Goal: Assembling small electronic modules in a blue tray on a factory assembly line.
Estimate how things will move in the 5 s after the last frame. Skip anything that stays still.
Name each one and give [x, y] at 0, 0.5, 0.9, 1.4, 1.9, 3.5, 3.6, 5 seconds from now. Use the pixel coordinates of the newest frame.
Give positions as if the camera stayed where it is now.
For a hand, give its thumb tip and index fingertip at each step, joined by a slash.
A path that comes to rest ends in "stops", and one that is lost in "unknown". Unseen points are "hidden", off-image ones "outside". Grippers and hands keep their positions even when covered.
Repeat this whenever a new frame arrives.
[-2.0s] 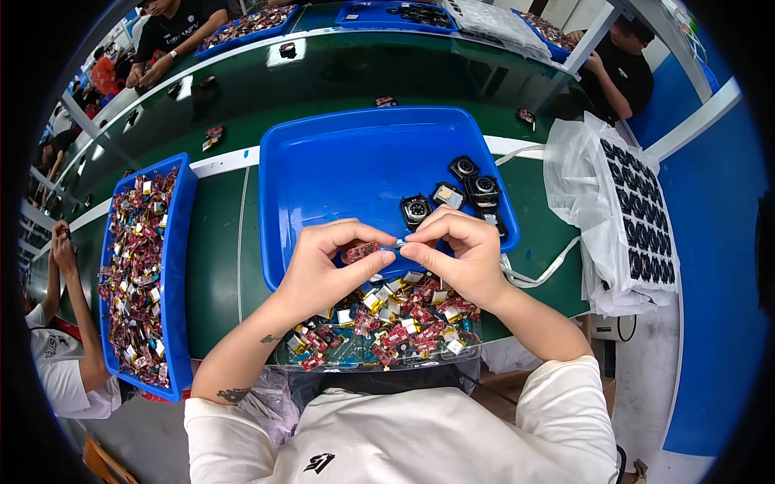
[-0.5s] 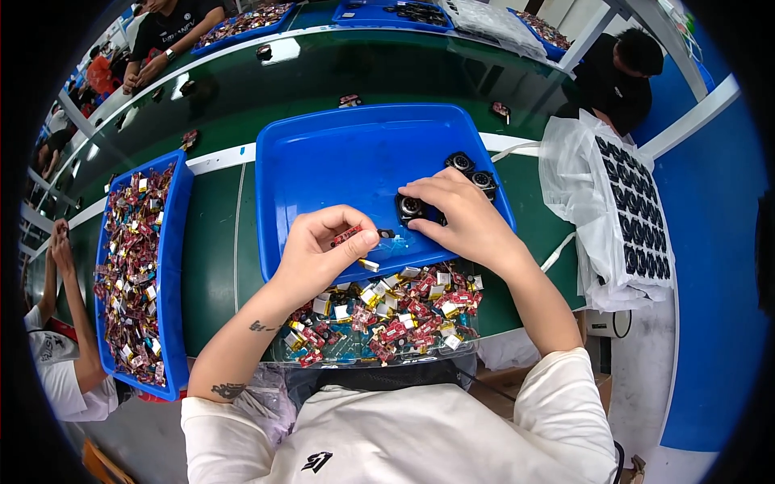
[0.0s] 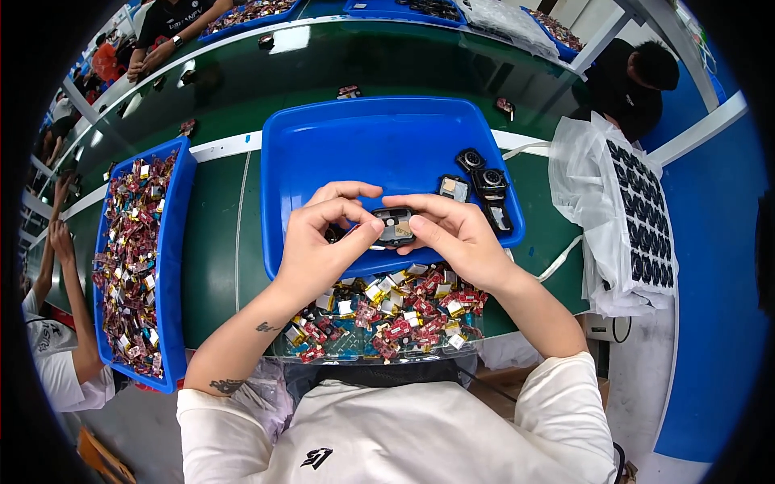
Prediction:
red circuit board with battery: [351, 230] [354, 230] [359, 234] [367, 239] [390, 232] [523, 112] [523, 112] [526, 125]
black watch housing: [394, 226] [390, 231] [390, 235] [394, 237] [408, 231] [525, 109] [525, 110] [524, 121]
left hand: [378, 226]/[376, 224] [378, 226]/[377, 227] [377, 232]/[375, 232] [383, 237]/[380, 231] [386, 237]/[376, 235] [373, 264]/[365, 253] [373, 272]/[366, 258] [398, 286]/[402, 250]
right hand: [412, 220]/[387, 199] [403, 231]/[382, 206] [401, 239]/[383, 212] [401, 234]/[388, 217] [419, 222]/[409, 206] [524, 104]/[524, 106] [530, 105]/[529, 109] [433, 233]/[444, 225]

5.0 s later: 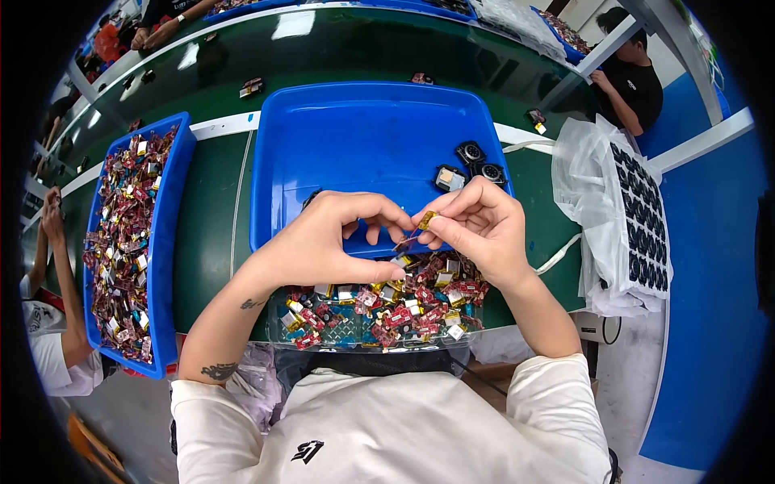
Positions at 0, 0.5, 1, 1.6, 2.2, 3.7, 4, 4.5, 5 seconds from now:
red circuit board with battery: [412, 237] [406, 239] [414, 235] [411, 247] [396, 244] [372, 232] [375, 235] [277, 163] [295, 167]
black watch housing: [312, 197] [312, 197] [312, 197] [312, 197] [312, 197] [312, 197] [312, 197] [312, 197] [320, 213]
left hand: [399, 272]/[404, 236] [400, 237]/[399, 220] [396, 242]/[397, 234] [396, 251]/[399, 238] [396, 254]/[384, 246] [396, 242]/[392, 237] [400, 243]/[396, 238] [273, 148]/[282, 147] [290, 144]/[299, 145]
right hand: [437, 220]/[449, 212] [409, 259]/[421, 227] [414, 248]/[415, 236] [420, 243]/[410, 240] [437, 239]/[440, 230] [421, 244]/[419, 242] [420, 249]/[419, 247] [408, 275]/[410, 271] [340, 219]/[318, 195]

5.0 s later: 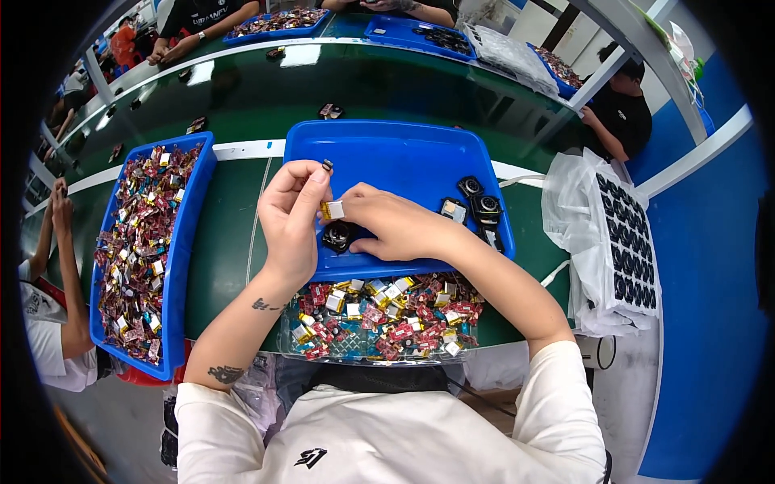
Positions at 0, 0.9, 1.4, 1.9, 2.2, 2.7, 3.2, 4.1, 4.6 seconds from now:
red circuit board with battery: [322, 194] [353, 212] [355, 213] [351, 213] [380, 209] [394, 202] [397, 202] [511, 152] [496, 145]
black watch housing: [339, 236] [389, 208] [384, 219] [382, 218] [393, 208] [405, 199] [402, 199] [512, 150] [495, 144]
left hand: [320, 173]/[326, 175] [367, 211]/[365, 212] [367, 222]/[367, 218] [365, 218]/[364, 217] [376, 216]/[374, 212] [379, 219]/[380, 221] [378, 210]/[367, 207] [387, 226]/[371, 227] [390, 212]/[382, 235]
right hand: [354, 244]/[336, 221] [378, 213]/[369, 196] [376, 229]/[359, 208] [377, 222]/[356, 204] [390, 206]/[370, 195] [395, 203]/[385, 190] [391, 205]/[382, 190] [520, 147]/[520, 149] [425, 316]/[423, 292]

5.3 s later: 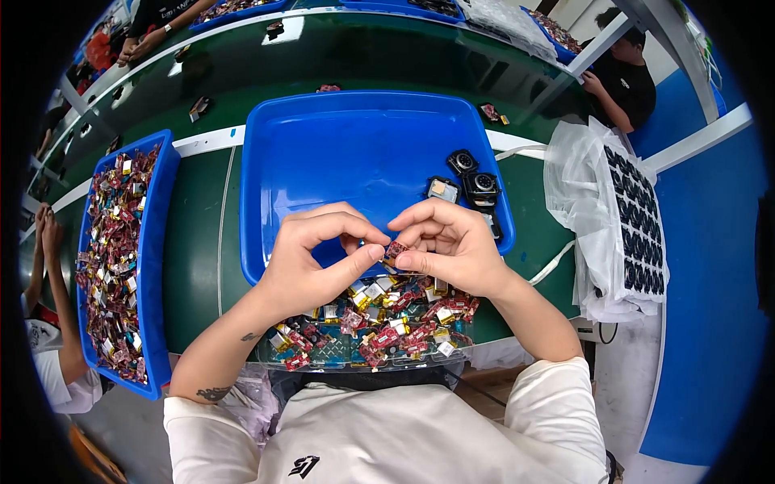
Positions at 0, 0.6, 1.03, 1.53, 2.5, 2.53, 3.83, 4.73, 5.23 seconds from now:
red circuit board with battery: [395, 254] [382, 238] [408, 245] [350, 233] [356, 250] [358, 253] [334, 242] [348, 241] [348, 244]
black watch housing: [481, 185] [481, 185] [481, 185] [481, 185] [481, 185] [481, 185] [405, 215] [386, 235] [386, 238]
left hand: [379, 251]/[379, 241] [368, 229]/[360, 228] [384, 258]/[377, 233] [375, 235]/[369, 222] [382, 254]/[379, 249] [383, 259]/[380, 252] [368, 236]/[369, 232] stops
right hand: [400, 263]/[394, 234] [391, 272]/[384, 236] [395, 262]/[395, 233] [418, 227]/[414, 229] [399, 247]/[396, 248] [400, 246]/[397, 246] [417, 235]/[402, 172] [395, 242]/[378, 205] [393, 244]/[377, 211]

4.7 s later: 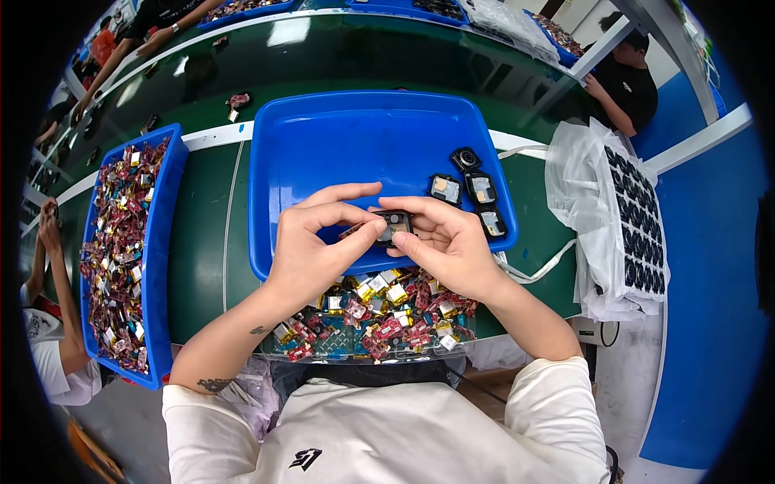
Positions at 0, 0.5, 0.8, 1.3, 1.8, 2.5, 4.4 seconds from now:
red circuit board with battery: [355, 230] [354, 233] [352, 232] [351, 234] [388, 229] [401, 236] [456, 97]
black watch housing: [391, 227] [391, 230] [390, 229] [389, 232] [410, 223] [405, 232] [470, 108]
left hand: [376, 227]/[378, 220] [377, 229]/[377, 220] [377, 227]/[377, 218] [376, 227]/[374, 221] [383, 238]/[385, 219] [387, 246]/[386, 240] [380, 212]/[364, 231]
right hand: [399, 235]/[383, 200] [398, 237]/[383, 205] [398, 236]/[383, 204] [395, 239]/[380, 211] [415, 222]/[406, 203] [411, 236]/[415, 222] [379, 307]/[377, 295]

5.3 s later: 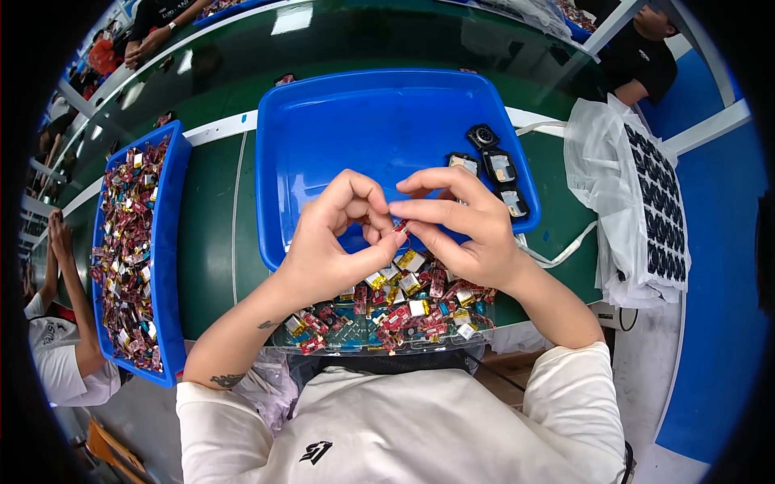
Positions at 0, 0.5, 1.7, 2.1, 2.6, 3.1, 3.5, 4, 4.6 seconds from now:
red circuit board with battery: [400, 227] [410, 216] [382, 236] [371, 234] [375, 230] [375, 229] [354, 187] [336, 174] [351, 205]
black watch housing: [500, 167] [500, 167] [500, 167] [500, 167] [500, 167] [500, 167] [500, 167] [499, 163] [455, 181]
left hand: [400, 235]/[381, 205] [395, 234]/[401, 227] [391, 246]/[389, 234] [400, 243]/[399, 234] [404, 241]/[401, 234] [403, 239]/[401, 232] [357, 176]/[360, 178] [333, 162]/[341, 164] [369, 192]/[371, 194]
right hand: [417, 225]/[409, 210] [426, 207]/[421, 206] [418, 232]/[414, 218] [425, 227]/[425, 223] [419, 238]/[411, 228] [421, 231]/[426, 230] [412, 275]/[434, 265] [474, 158]/[475, 130] [454, 174]/[447, 136]

